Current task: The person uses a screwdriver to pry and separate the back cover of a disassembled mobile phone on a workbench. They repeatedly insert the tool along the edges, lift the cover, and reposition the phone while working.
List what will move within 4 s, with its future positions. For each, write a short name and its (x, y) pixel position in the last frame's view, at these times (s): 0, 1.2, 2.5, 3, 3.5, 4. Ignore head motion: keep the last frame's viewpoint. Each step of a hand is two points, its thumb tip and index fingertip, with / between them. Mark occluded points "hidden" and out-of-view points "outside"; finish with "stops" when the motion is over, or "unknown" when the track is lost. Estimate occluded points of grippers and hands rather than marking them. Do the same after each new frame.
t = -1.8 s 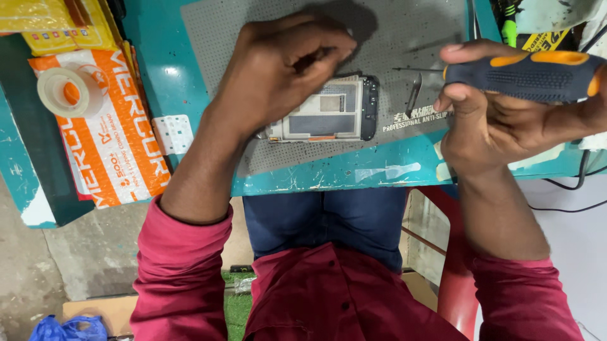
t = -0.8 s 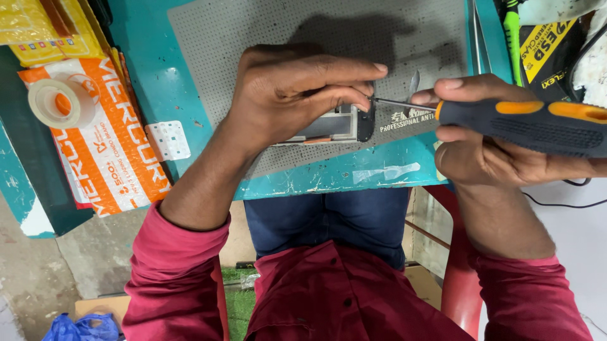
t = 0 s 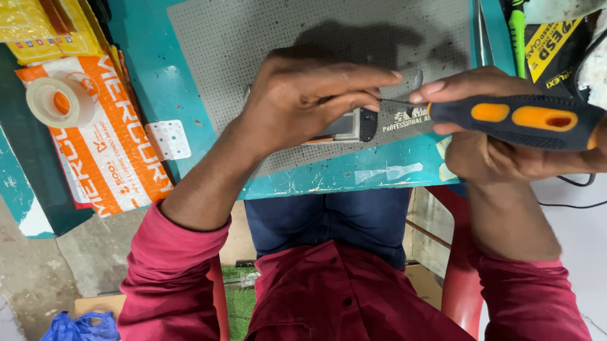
black and orange screwdriver: (495, 117) (425, 119) (422, 113) (419, 118) (418, 113) (419, 121)
left hand: (378, 108)/(389, 77) (349, 110)/(391, 91) (356, 105)/(392, 56) (336, 88)/(392, 50) (376, 105)/(399, 65) (361, 76)/(385, 51)
right hand: (461, 107)/(441, 99) (400, 140)/(460, 94) (383, 142)/(449, 103) (384, 134)/(440, 109) (383, 141)/(441, 110) (380, 143)/(437, 114)

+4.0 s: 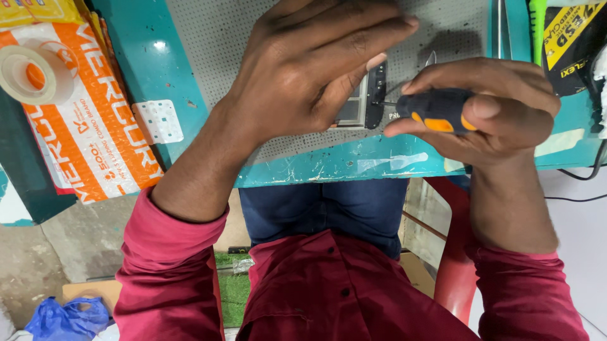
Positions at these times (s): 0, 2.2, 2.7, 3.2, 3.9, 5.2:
black and orange screwdriver: (434, 109) (435, 97) (422, 99) (430, 98) (424, 97) (405, 109)
right hand: (387, 133)/(462, 101) (394, 124)/(476, 89) (394, 129)/(466, 82) (388, 130)/(463, 93) (387, 126)/(450, 89) (378, 113)/(397, 117)

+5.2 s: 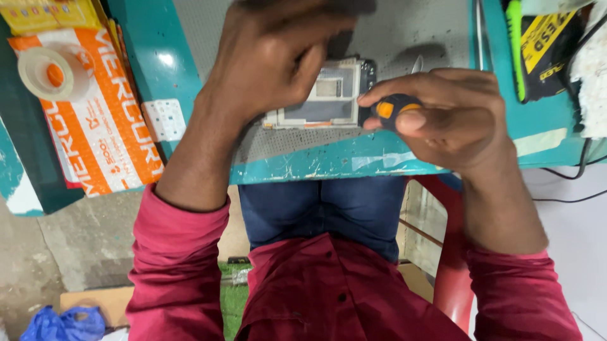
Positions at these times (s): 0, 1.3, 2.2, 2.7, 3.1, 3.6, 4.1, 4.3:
black and orange screwdriver: (391, 110) (437, 56) (472, 29) (451, 43) stops
disassembled mobile phone: (313, 95) (324, 46) outside outside (398, 3) outside (412, 10) (414, 15)
left hand: (312, 36)/(340, 24) (318, 7)/outside outside (328, 20)/(349, 12) (358, 49)/(378, 34) (356, 44)/(371, 30) (360, 42)/(372, 32) (360, 48)/(372, 39)
right hand: (367, 115)/(381, 115) (418, 69)/(429, 34) (472, 37)/(496, 3) (494, 18)/(481, 6) (450, 54)/(451, 18) (443, 65)/(458, 20) (445, 82)/(469, 30) (447, 91)/(472, 36)

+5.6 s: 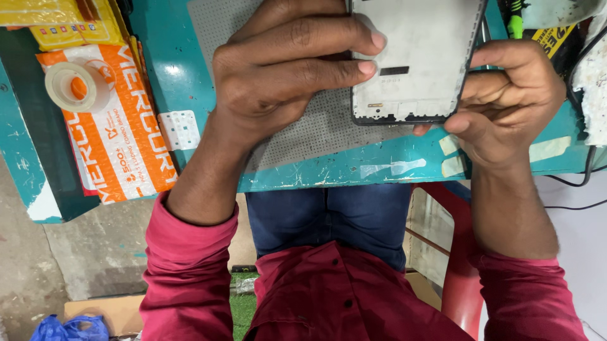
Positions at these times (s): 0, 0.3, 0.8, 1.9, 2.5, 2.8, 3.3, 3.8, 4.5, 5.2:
disassembled mobile phone: (414, 42) (420, 44) (418, 79) (391, 116) (412, 75) (409, 74) (424, 67) (448, 47) (413, 12) (418, 18)
left hand: (357, 71)/(370, 65) (352, 68)/(373, 54) (367, 90)/(378, 67) (393, 111)/(396, 95) (396, 122)/(398, 133) (396, 122)/(397, 133) (387, 127)/(380, 137) (361, 53)/outside (382, 67)/(382, 6) (369, 62)/(375, 9)
right hand: (453, 117)/(476, 57) (448, 111)/(478, 57) (465, 119)/(480, 58) (421, 117)/(436, 97) (422, 129)/(432, 131) (418, 128)/(432, 133) (410, 136)/(431, 140) (439, 104)/(452, 115) (468, 54)/(466, 39) (474, 67)/(477, 50)

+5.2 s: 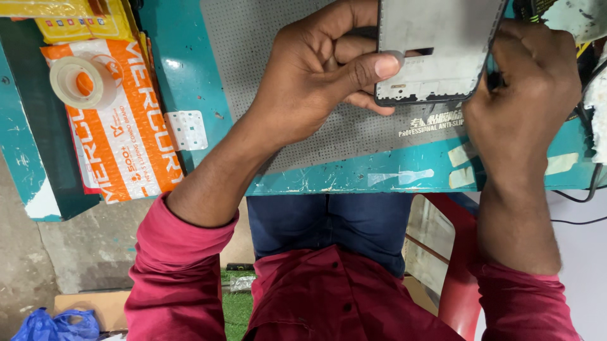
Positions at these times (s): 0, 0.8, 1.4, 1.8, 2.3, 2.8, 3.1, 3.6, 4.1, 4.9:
black and orange screwdriver: hidden hidden (496, 63) (537, 42) (514, 109) (514, 127) (477, 156) (462, 169) stops
disassembled mobile phone: (438, 23) (438, 21) (443, 22) (443, 22) (446, 27) (466, 28) (367, 108) (360, 125) (363, 125) (368, 123)
left hand: (388, 63)/(396, 12) (393, 58)/(400, 15) (395, 60)/(402, 18) (393, 63)/(401, 15) (397, 70)/(409, 15) (395, 57)/(409, 20) (395, 88)/(416, 38) (404, 138)/(432, 33) (389, 82)/(417, 53) (381, 98)/(407, 50)
right hand: (485, 75)/(490, 59) (460, 88)/(466, 71) (490, 70)/(504, 46) (521, 58)/(551, 32) (449, 104)/(493, 69) (456, 108)/(493, 94) (442, 126)/(463, 106) (435, 125)/(452, 127) (435, 131)/(452, 128) (434, 126)/(444, 124)

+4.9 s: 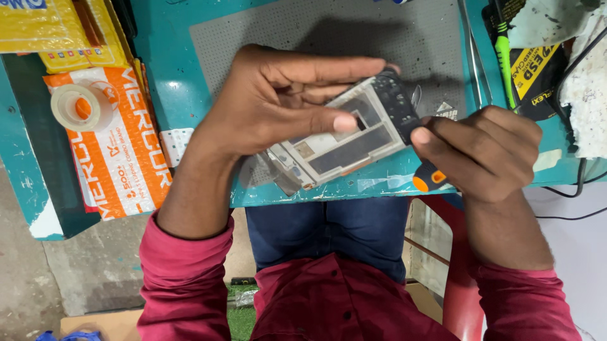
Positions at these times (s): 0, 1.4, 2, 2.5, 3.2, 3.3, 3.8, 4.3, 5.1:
black and orange screwdriver: (435, 174) (454, 102) (420, 102) (414, 105) (388, 110) (381, 107) (386, 108) (394, 101) (387, 94)
disassembled mobile phone: (341, 134) (318, 123) (319, 123) (319, 124) (315, 127) (315, 127) (315, 129) (314, 128) (317, 113)
left hand: (348, 113)/(369, 66) (327, 85)/(354, 68) (332, 89)/(353, 71) (330, 90)/(351, 72) (326, 93)/(350, 72) (327, 94)/(349, 73) (328, 91)/(344, 78) (327, 95)/(345, 78) (319, 144)/(339, 73)
right hand: (409, 133)/(417, 132) (411, 107)/(513, 41) (386, 118)/(472, 87) (383, 122)/(462, 90) (360, 125)/(404, 96) (361, 121)/(397, 90) (378, 110)/(387, 94) (382, 112)/(410, 83) (367, 112)/(406, 76)

